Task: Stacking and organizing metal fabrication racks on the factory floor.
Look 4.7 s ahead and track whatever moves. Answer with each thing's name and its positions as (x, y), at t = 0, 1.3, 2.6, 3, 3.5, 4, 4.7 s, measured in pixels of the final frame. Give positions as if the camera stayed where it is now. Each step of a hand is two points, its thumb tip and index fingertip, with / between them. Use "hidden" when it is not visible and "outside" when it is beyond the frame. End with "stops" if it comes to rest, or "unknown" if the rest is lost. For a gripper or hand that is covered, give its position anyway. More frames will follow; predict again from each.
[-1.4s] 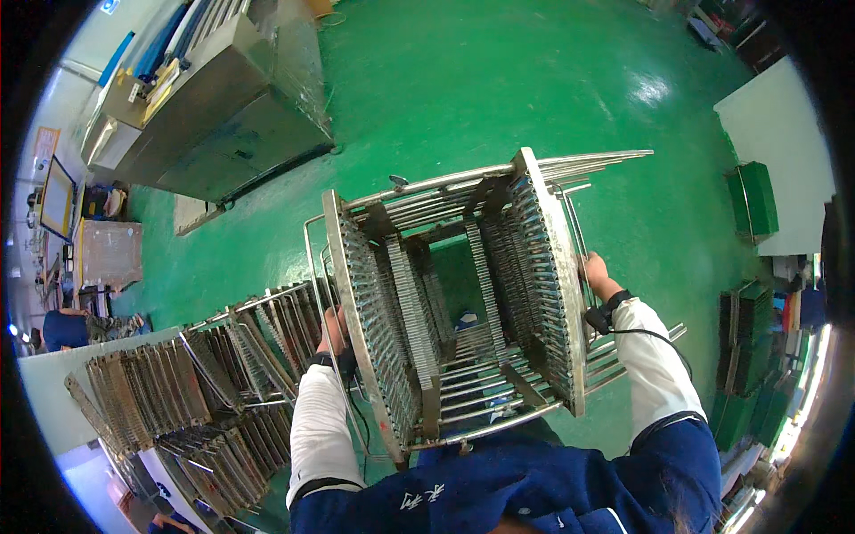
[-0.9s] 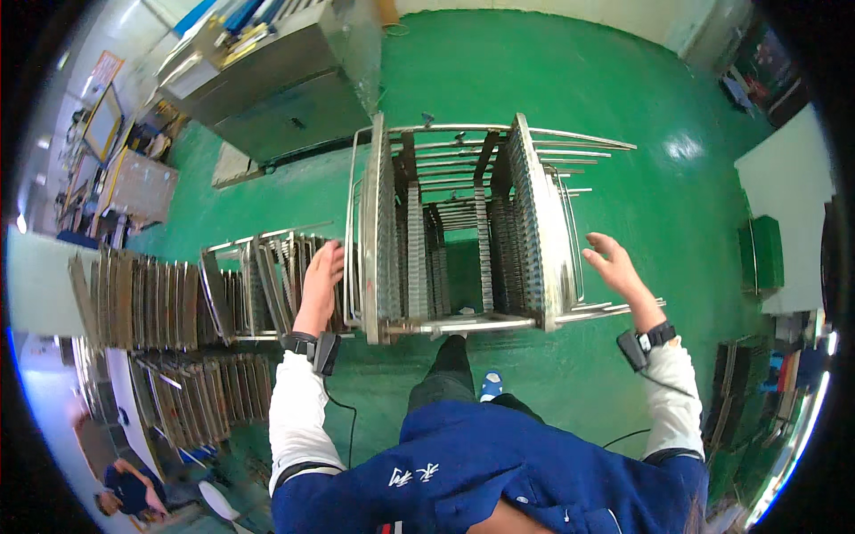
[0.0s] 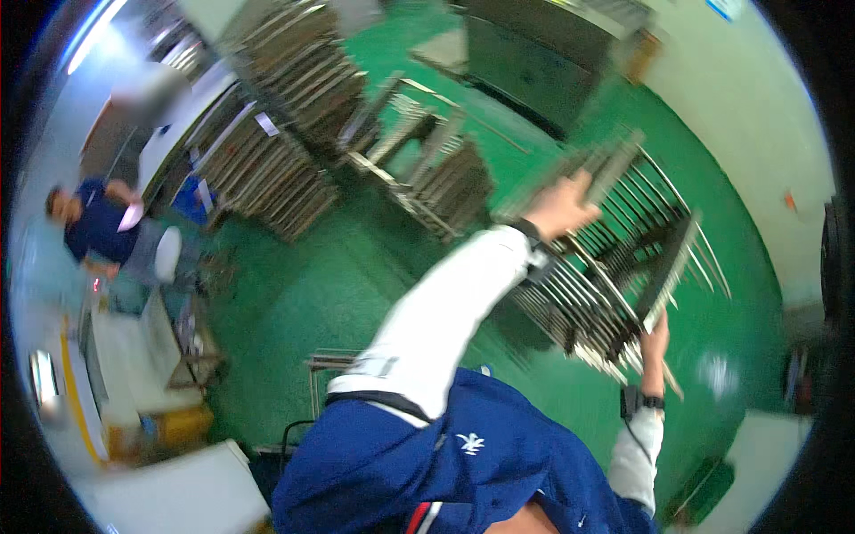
slotted metal rack with long rods: (628, 234) hidden (475, 381) stops
left hand: (597, 214)/(585, 178) (396, 375)/(404, 382) (381, 365)/(391, 361) (395, 375)/(401, 367) (350, 316)/(356, 310) (337, 314)/(339, 307) (337, 357)/(340, 343)
right hand: (643, 322)/(661, 305) (374, 146)/(372, 146) (243, 234)/(240, 238) (223, 319)/(224, 322) (218, 388)/(221, 392) (250, 422)/(255, 425) (345, 465)/(348, 477)

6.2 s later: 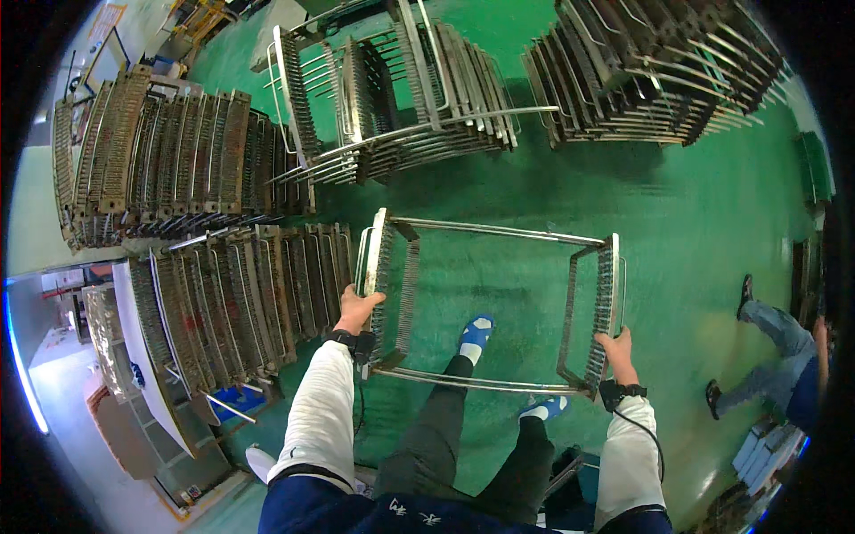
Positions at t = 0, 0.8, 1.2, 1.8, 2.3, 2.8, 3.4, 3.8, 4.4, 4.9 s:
slotted metal rack with side handles: (490, 304) (473, 269) (463, 253) (461, 260) (461, 260) (461, 260) (461, 260) (461, 260) (461, 260) (469, 262)
slotted metal rack with long rods: (361, 83) (361, 83) (361, 83) (361, 83) (331, 66) (446, 253) (458, 253) (458, 249) (451, 261) (463, 257)
left hand: (382, 296)/(355, 284) (380, 275)/(358, 275) (374, 247)/(363, 241) (301, 115)/(286, 124) (237, 136)/(251, 145) (350, 284)/(348, 305) (367, 281)/(371, 297) (395, 286)/(367, 275) (375, 288)/(349, 269) (384, 285)/(359, 269)
right hand: (600, 334)/(623, 324) (567, 257)/(588, 247) (554, 258)/(574, 241) (447, 69)/(468, 65) (460, 24)/(465, 44) (560, 254)/(567, 275) (547, 249)/(546, 268) (549, 238)/(564, 230) (548, 244)/(552, 228) (530, 263)/(527, 251)

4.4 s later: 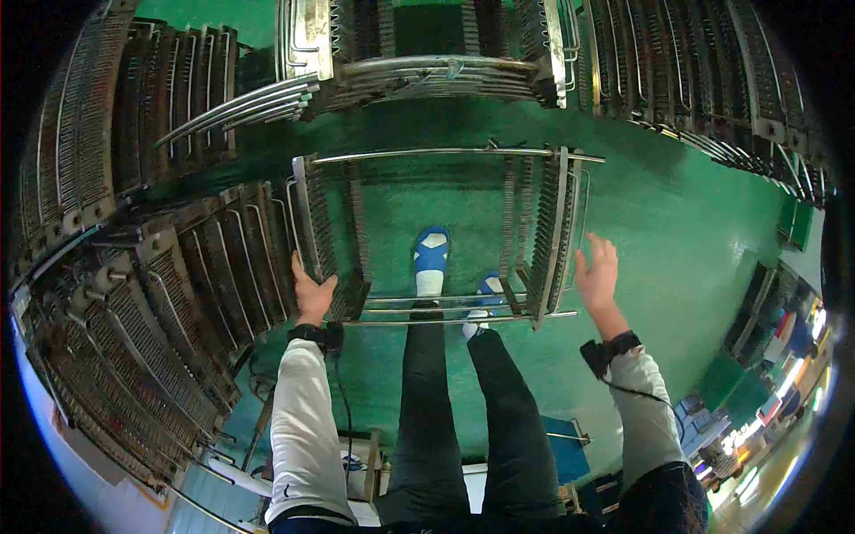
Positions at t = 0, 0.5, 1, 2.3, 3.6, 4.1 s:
slotted metal rack with side handles: (437, 238) (456, 236) (451, 235) (450, 245) (547, 366) (666, 172)
slotted metal rack with long rods: (434, 236) (454, 237) (451, 239) (446, 246) (521, 323) (544, 131)
left hand: (332, 276)/(293, 251) (344, 274)/(308, 251) (348, 277)/(309, 253) (315, 253)/(301, 241) (262, 407)/(249, 379) unknown
right hand: (579, 255)/(588, 237) (536, 253)/(532, 233) (542, 258)/(542, 253) (581, 235)/(595, 226) (716, 362)/(709, 345) (813, 293)/(797, 270)

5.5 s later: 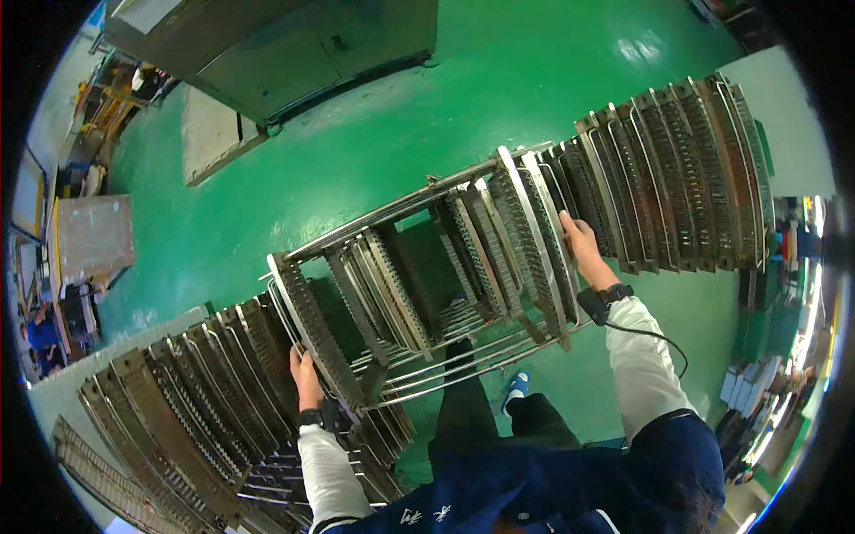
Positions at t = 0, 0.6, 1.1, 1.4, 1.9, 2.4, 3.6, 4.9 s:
slotted metal rack with side handles: (425, 280) (423, 278) (436, 273) (434, 274) (429, 275) (438, 272) (418, 294) (500, 331)
slotted metal rack with long rods: (421, 278) (420, 275) (435, 273) (434, 272) (428, 272) (437, 270) (413, 291) (504, 341)
left hand: (308, 348)/(307, 339) (301, 342)/(300, 338) (289, 334)/(293, 331) (293, 337)/(301, 335) (305, 339)/(306, 336) (303, 337)/(299, 332) (297, 338)/(291, 337) (469, 329)/(454, 307)
right hand: (564, 215)/(562, 226) (542, 253)/(566, 228) (549, 258)/(555, 252) (554, 255)/(557, 245) (555, 243)/(557, 224) (553, 245)/(560, 240) (549, 244)/(552, 231) outside

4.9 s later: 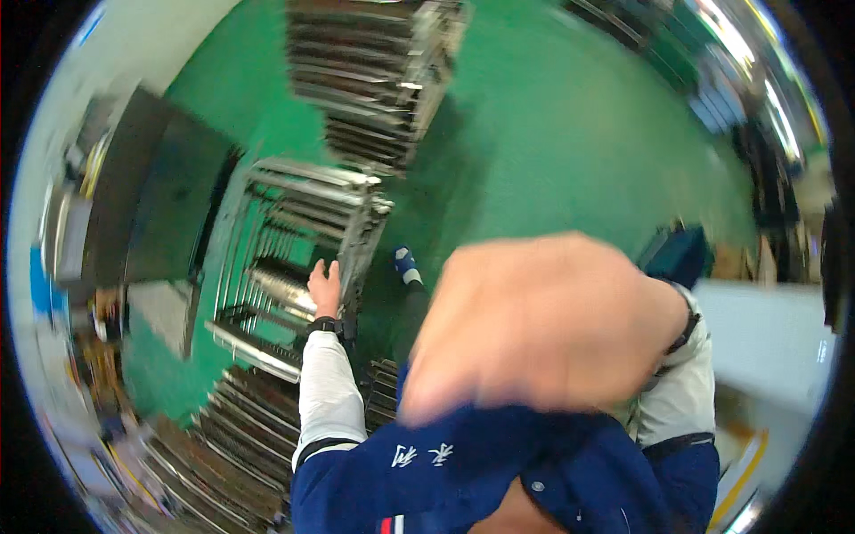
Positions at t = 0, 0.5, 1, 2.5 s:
left hand: (333, 264)/(319, 261) (337, 215)/(325, 215) (335, 223)/(334, 211) (536, 236)/(527, 238)
right hand: (484, 401)/(429, 389) (695, 296)/(671, 243) (730, 134)/(709, 88) (538, 413)/(537, 418)

